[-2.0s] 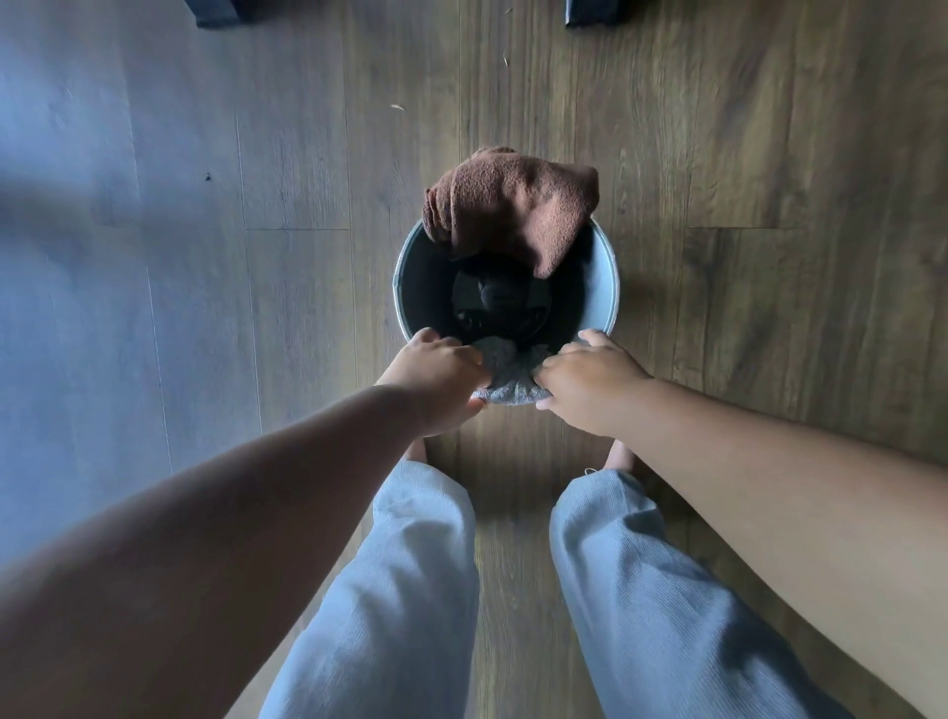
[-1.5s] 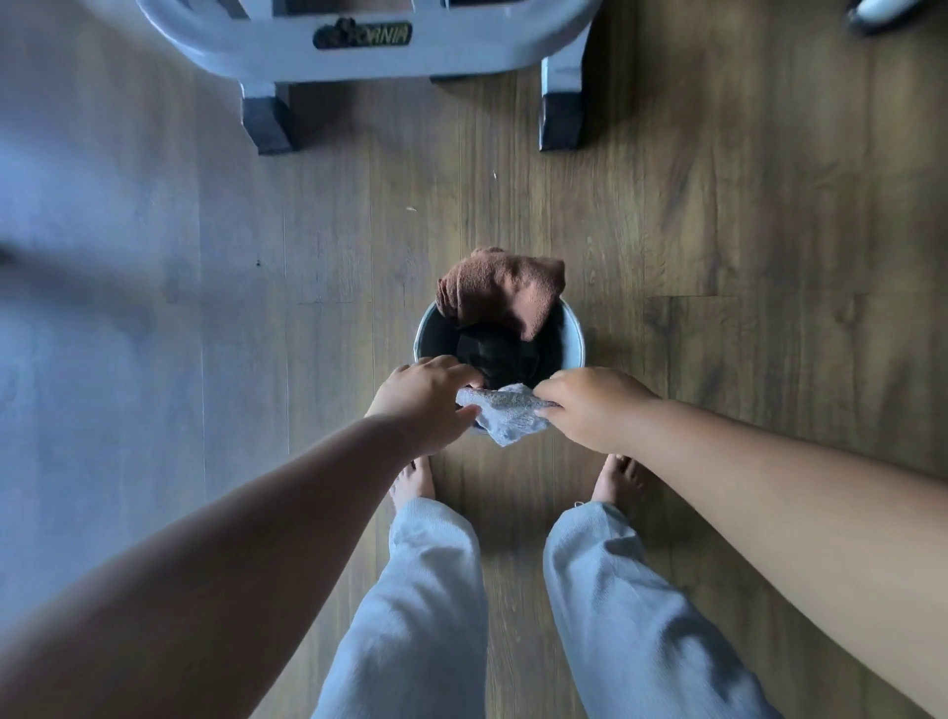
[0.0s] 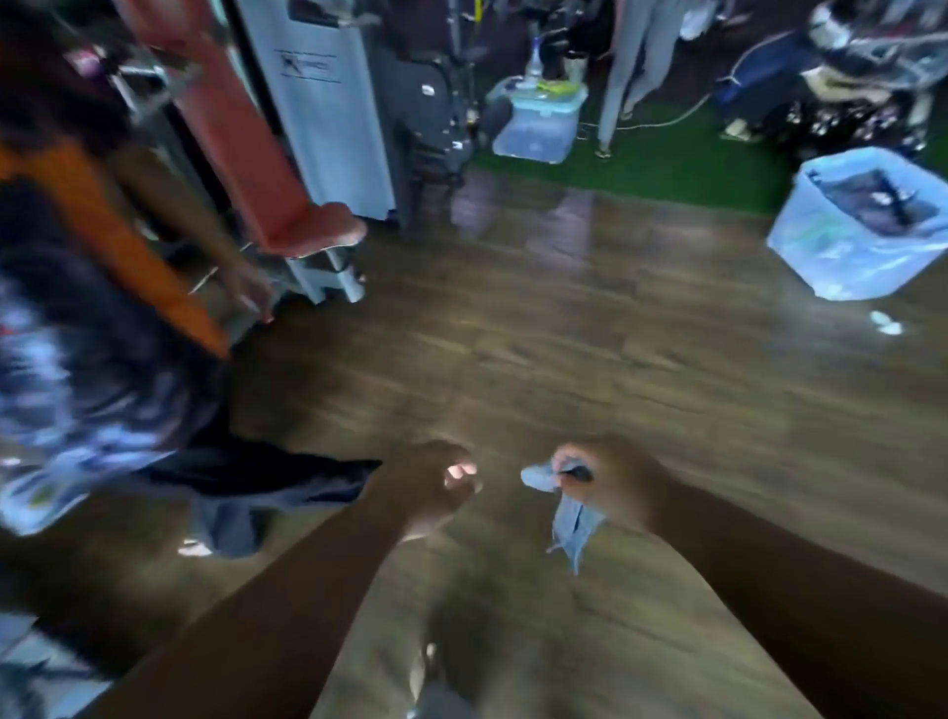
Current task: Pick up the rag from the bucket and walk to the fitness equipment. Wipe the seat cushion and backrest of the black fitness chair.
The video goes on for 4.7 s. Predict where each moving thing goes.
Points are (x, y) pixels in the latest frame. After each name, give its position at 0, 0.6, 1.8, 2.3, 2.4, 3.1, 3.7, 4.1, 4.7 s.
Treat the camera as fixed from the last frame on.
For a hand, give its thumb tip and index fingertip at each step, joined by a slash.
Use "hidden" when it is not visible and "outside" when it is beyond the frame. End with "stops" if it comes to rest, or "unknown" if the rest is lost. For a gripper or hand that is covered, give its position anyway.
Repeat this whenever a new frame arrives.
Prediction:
gray rag: (572, 507) (600, 282) (590, 111) (610, 69) (606, 62) (588, 22) (546, 5) (505, 8) (475, 15)
left hand: (477, 480)/(475, 474) (541, 252)/(539, 254) (555, 99)/(552, 102) (572, 66)/(571, 69) (570, 62)/(570, 62) (558, 16)/(556, 19) (517, 15)/(515, 18) (491, 10)/(490, 10) (480, 15)/(478, 14)
right hand: (560, 478)/(557, 475) (611, 269)/(606, 271) (593, 101)/(590, 102) (610, 58)/(607, 60) (607, 54)/(605, 55) (585, 10)/(586, 13) outside (501, 0)/(502, 2) (471, 12)/(471, 14)

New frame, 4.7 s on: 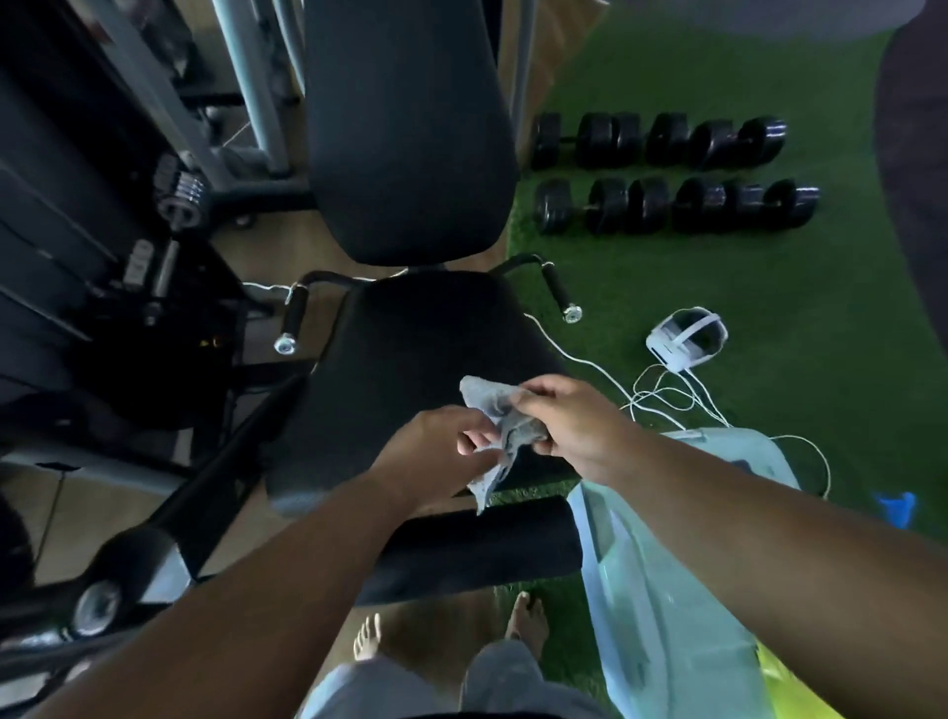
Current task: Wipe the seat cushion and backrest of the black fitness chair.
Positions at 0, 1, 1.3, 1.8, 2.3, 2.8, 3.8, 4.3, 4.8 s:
gray rag: (501, 428) (533, 405) (516, 430) (512, 404) (486, 411) (511, 389) (497, 367) (479, 365) (484, 349)
left hand: (504, 454)/(502, 444) (499, 354)/(508, 361) (480, 418)/(486, 422) (366, 400)/(357, 390) (367, 400)/(355, 392) (370, 403)/(355, 391) (372, 403)/(357, 390) (366, 375)/(346, 357) (375, 357)/(354, 341)
right hand: (511, 397)/(510, 401) (560, 351)/(559, 369) (527, 419)/(532, 412) (470, 420)/(463, 391) (453, 424)/(447, 392) (470, 394)/(475, 364) (468, 372)/(465, 347) (456, 367)/(457, 342) (463, 359)/(456, 336)

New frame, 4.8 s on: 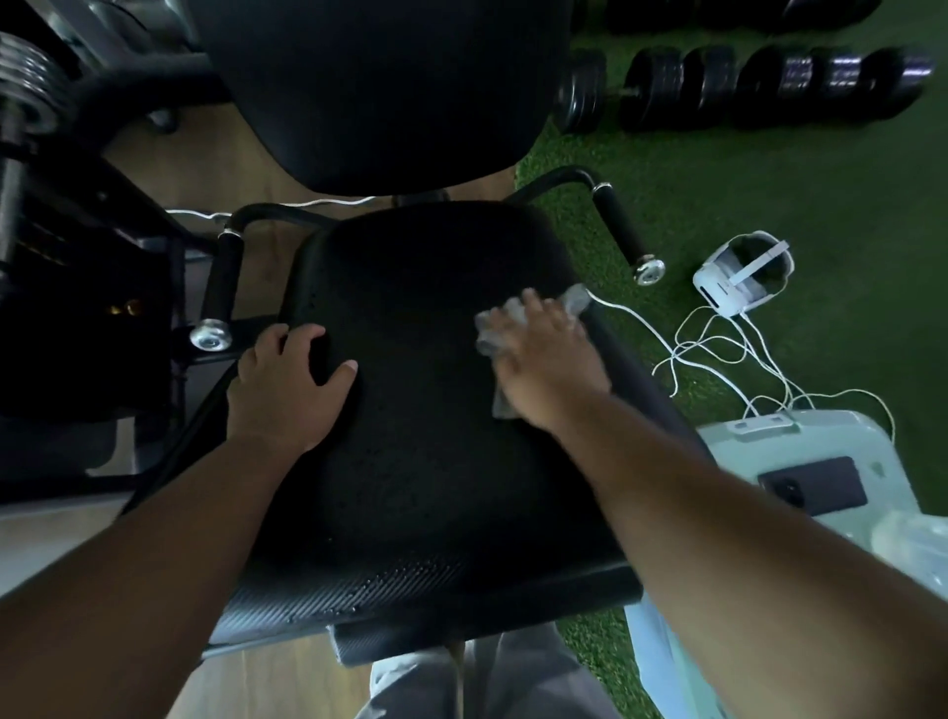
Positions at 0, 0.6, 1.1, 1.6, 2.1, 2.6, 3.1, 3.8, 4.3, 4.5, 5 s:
gray rag: (527, 344) (509, 360) (482, 347) (478, 324) (460, 318) (448, 273) (448, 276) (486, 243) (456, 240) (399, 234) (358, 240)
left hand: (352, 362)/(317, 331) (354, 339)/(314, 303) (357, 315)/(316, 283) (358, 316)/(316, 283) (357, 312)/(315, 282) (356, 311)/(315, 282) (356, 309)/(318, 284) stops
right hand: (495, 364)/(480, 322) (513, 369)/(494, 334) (478, 360)/(454, 331) (485, 335)/(465, 303) (461, 328)/(439, 302) (449, 291)/(430, 265) (447, 283)/(425, 261) (477, 239)/(460, 218) (449, 243)/(432, 223) (376, 238)/(369, 212) (350, 249)/(330, 233)

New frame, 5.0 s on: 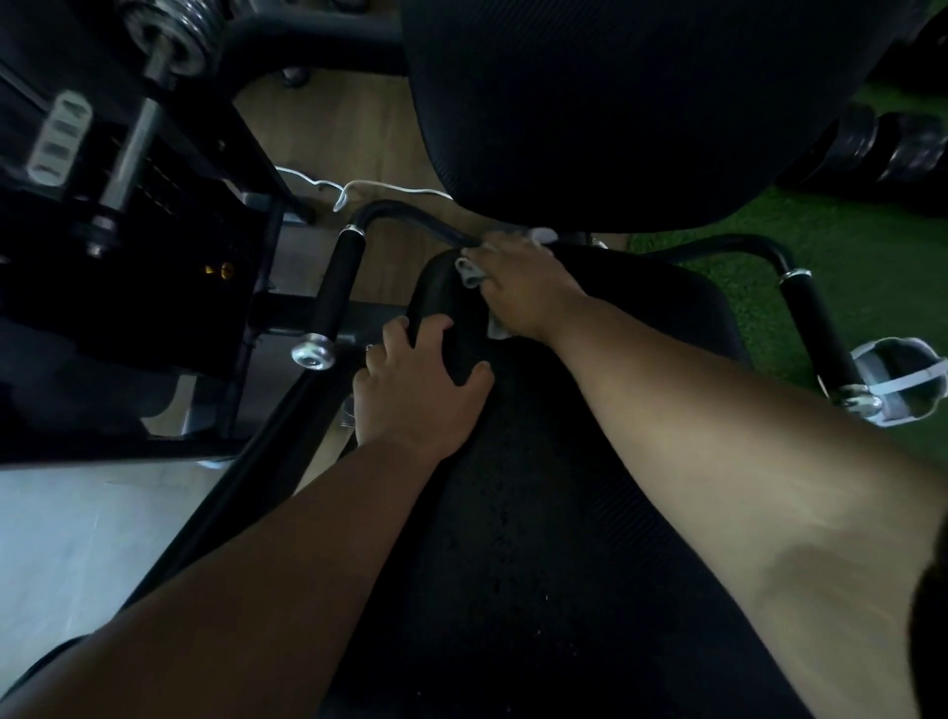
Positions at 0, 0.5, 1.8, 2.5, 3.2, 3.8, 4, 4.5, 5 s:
gray rag: (496, 276) (476, 281) (522, 278) (567, 303) (514, 292) (492, 315) (502, 391) (459, 299) (569, 392)
left hand: (483, 361)/(441, 318) (473, 360)/(436, 317) (540, 284)/(535, 251) (591, 317)/(583, 273) (529, 294)/(512, 255) (524, 329)/(512, 280) (531, 405)/(516, 342) (481, 302)/(457, 265) (590, 435)/(589, 368)
right hand: (486, 286)/(465, 258) (455, 284)/(445, 253) (603, 302)/(602, 262) (618, 356)/(639, 299) (621, 357)/(640, 301) (606, 366)/(629, 302) (605, 366)/(628, 303) (607, 366)/(629, 304) (617, 369)/(627, 312)

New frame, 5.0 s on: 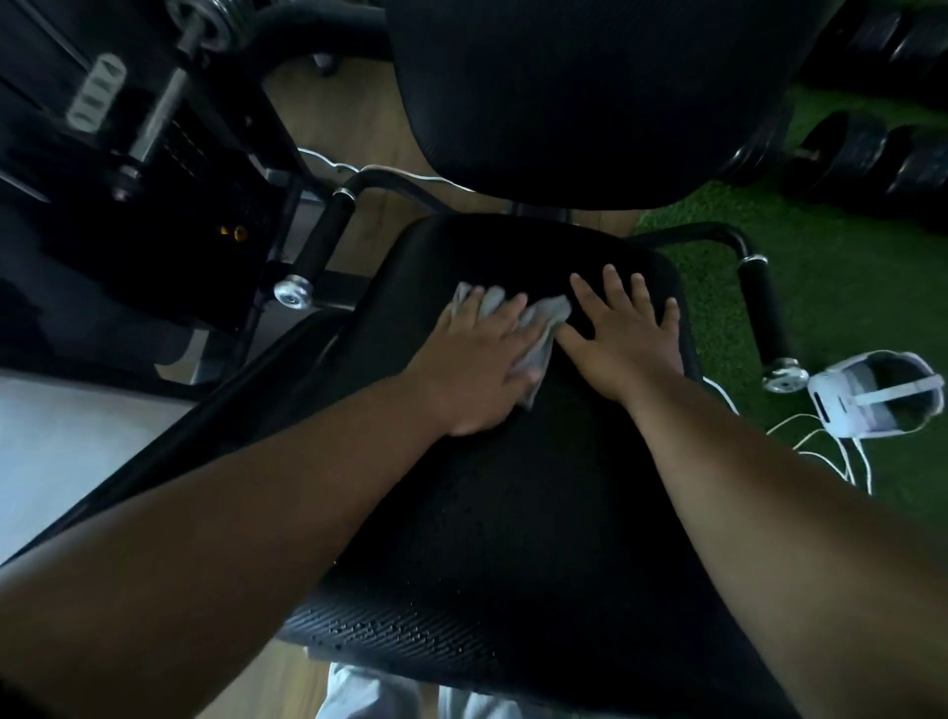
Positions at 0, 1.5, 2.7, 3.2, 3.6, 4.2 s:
gray rag: (508, 336) (497, 412) (406, 397) (476, 457) (281, 469) (344, 453)
left hand: (522, 374)/(530, 318) (528, 436)/(520, 364) (429, 416)/(430, 359) (520, 507)/(523, 436) (300, 473)/(292, 421) (357, 483)/(364, 431)
right hand: (560, 324)/(579, 276) (572, 377)/(588, 328) (567, 379)/(588, 329) (568, 380)/(588, 329) (568, 381)/(586, 331) (576, 390)/(589, 342)

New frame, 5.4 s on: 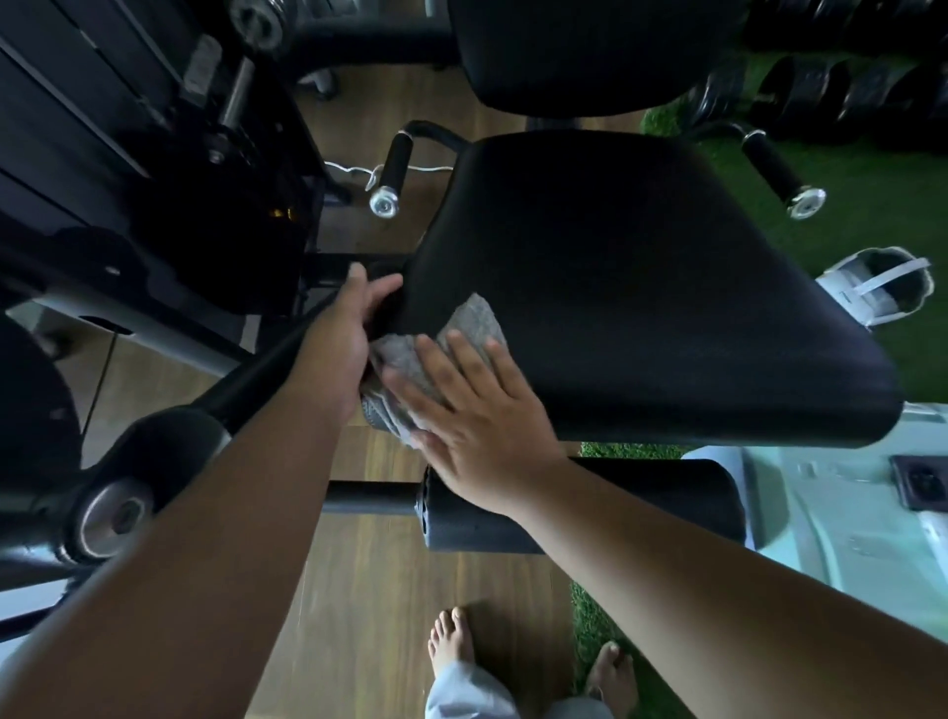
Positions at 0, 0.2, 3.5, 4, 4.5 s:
gray rag: (432, 371) (501, 375) (794, 414) (484, 409) (543, 403)
right hand: (437, 421)/(422, 358) (511, 411)/(499, 351) (751, 432)/(786, 391) (509, 440)/(480, 393) (519, 440)/(516, 384)

